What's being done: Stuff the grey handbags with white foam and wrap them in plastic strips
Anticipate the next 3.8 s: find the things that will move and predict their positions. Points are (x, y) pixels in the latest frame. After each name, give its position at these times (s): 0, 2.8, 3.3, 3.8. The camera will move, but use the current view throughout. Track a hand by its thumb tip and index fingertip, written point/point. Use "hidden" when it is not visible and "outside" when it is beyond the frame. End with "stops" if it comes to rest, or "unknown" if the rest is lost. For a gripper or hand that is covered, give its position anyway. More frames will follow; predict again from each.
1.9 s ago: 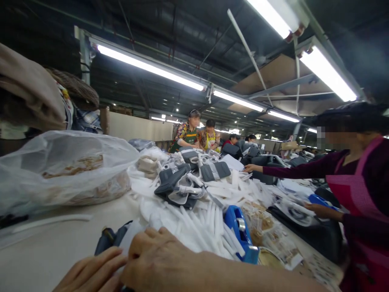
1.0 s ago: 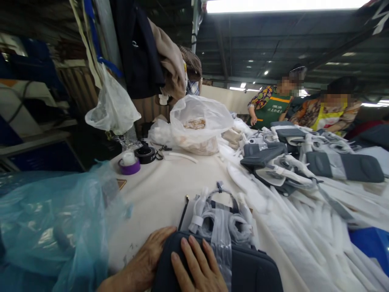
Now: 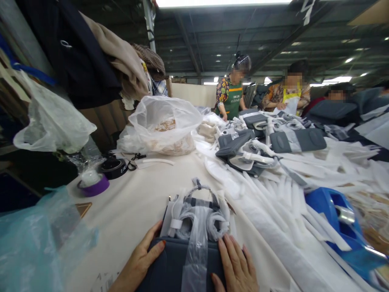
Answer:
grey handbag with wrapped handles: (193, 260) (203, 232) (203, 232) (197, 251)
white foam strip: hidden (314, 209) (238, 255) hidden
right hand: (214, 269)/(220, 243) (373, 244)/(343, 229) unknown

